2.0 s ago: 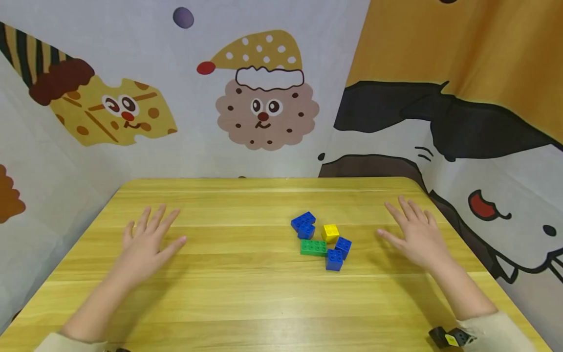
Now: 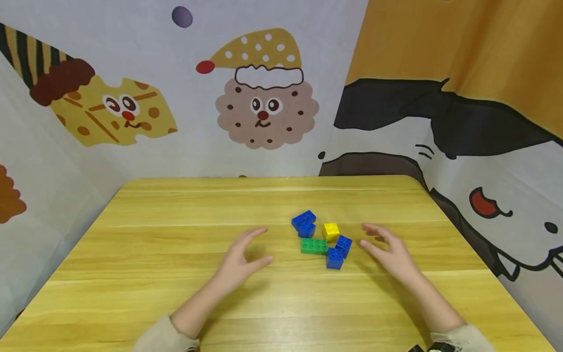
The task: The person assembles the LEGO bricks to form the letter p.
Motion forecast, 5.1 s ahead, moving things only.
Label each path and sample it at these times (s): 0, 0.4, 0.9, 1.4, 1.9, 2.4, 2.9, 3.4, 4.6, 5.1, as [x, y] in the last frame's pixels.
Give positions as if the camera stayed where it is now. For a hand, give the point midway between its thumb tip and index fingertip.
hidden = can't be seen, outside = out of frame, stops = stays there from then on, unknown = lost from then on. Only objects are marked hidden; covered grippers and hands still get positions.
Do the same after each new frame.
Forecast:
blue square LEGO brick: [334, 258] [334, 258] [334, 258] [334, 258] [334, 258] [335, 258] [336, 259] [337, 261] [317, 263] [303, 260]
left hand: [272, 244] [287, 250] [302, 253] [315, 254] [329, 258] [333, 256] [335, 255] [337, 258] [318, 264] [304, 261]
right hand: [365, 233] [360, 239] [357, 243] [355, 247] [352, 247] [351, 248] [349, 248] [349, 248] [355, 243] [349, 242]

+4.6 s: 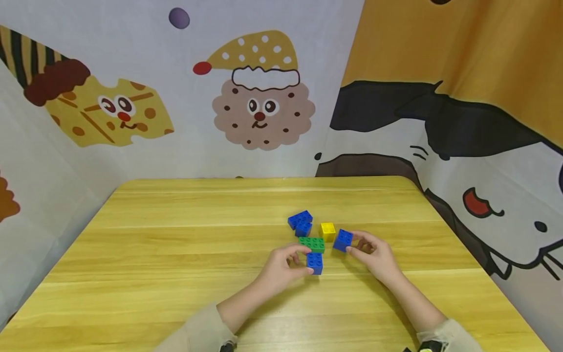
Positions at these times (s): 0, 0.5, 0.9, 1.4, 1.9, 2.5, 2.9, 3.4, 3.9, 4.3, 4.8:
blue square LEGO brick: [314, 263] [300, 261] [288, 260] [274, 258] [268, 259] [268, 259] [269, 260] stops
blue square LEGO brick: [343, 241] [337, 240] [327, 240] [317, 238] [301, 238] [285, 238] [275, 242] [271, 246] [269, 248] stops
left hand: [315, 264] [300, 261] [287, 261] [273, 259] [268, 259] stops
right hand: [351, 243] [345, 242] [335, 240] [324, 240] [307, 239] [290, 238] [280, 243] [275, 245] stops

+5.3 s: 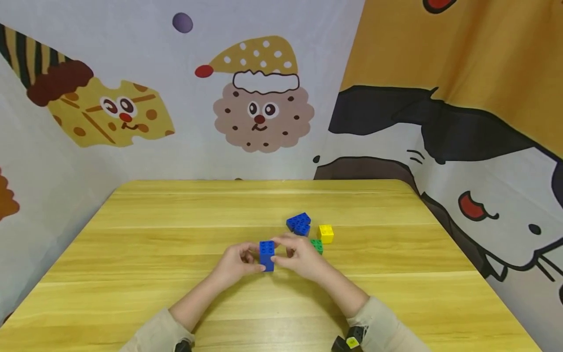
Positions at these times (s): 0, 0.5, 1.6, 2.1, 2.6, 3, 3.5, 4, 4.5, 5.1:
long green LEGO brick: [317, 246] [317, 246] [317, 246] [317, 246] [310, 243] [311, 246] [309, 247] [307, 245] [308, 240] [302, 235]
right hand: [271, 250] [271, 250] [293, 250] [306, 247] [310, 248] [309, 250] [309, 251] [308, 247] [306, 243] [301, 241]

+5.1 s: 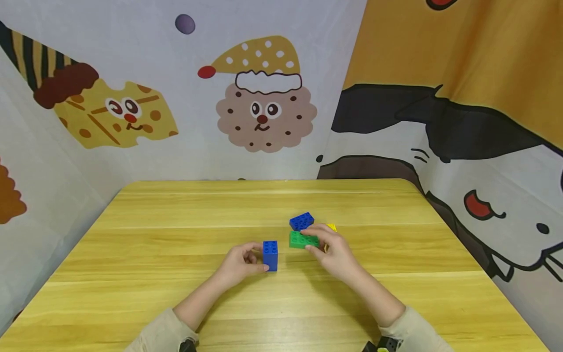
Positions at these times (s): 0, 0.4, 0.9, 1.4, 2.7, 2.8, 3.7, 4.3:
long green LEGO brick: [304, 240] [298, 239] [286, 238] [281, 241] stops
right hand: [304, 241] [299, 239] [285, 239] [279, 243] [276, 246] [276, 246] [279, 246] [296, 242]

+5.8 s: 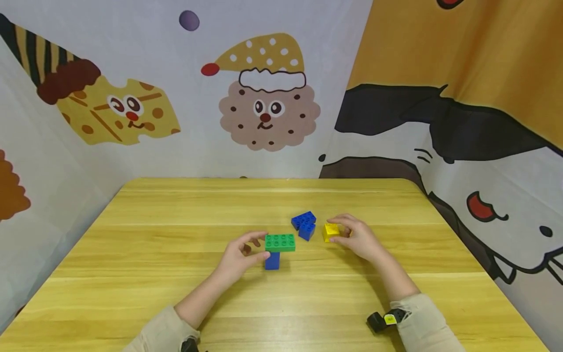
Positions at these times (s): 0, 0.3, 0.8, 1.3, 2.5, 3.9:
yellow square LEGO brick: [331, 233] [332, 233] [332, 233] [330, 228] [313, 224] [277, 231]
right hand: [331, 231] [331, 231] [333, 230] [332, 227] [316, 222] [277, 229]

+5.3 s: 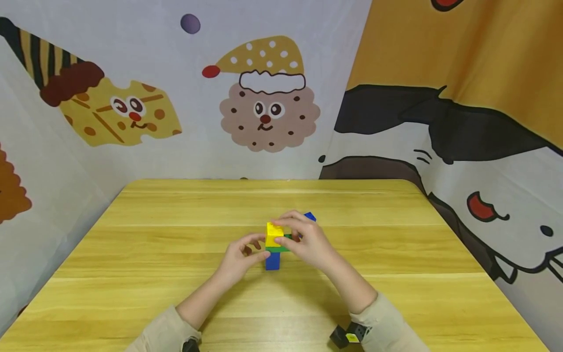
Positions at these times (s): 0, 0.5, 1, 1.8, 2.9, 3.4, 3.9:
right hand: [273, 233] [271, 234] [273, 235] [298, 217] [311, 223] [308, 228] [308, 229]

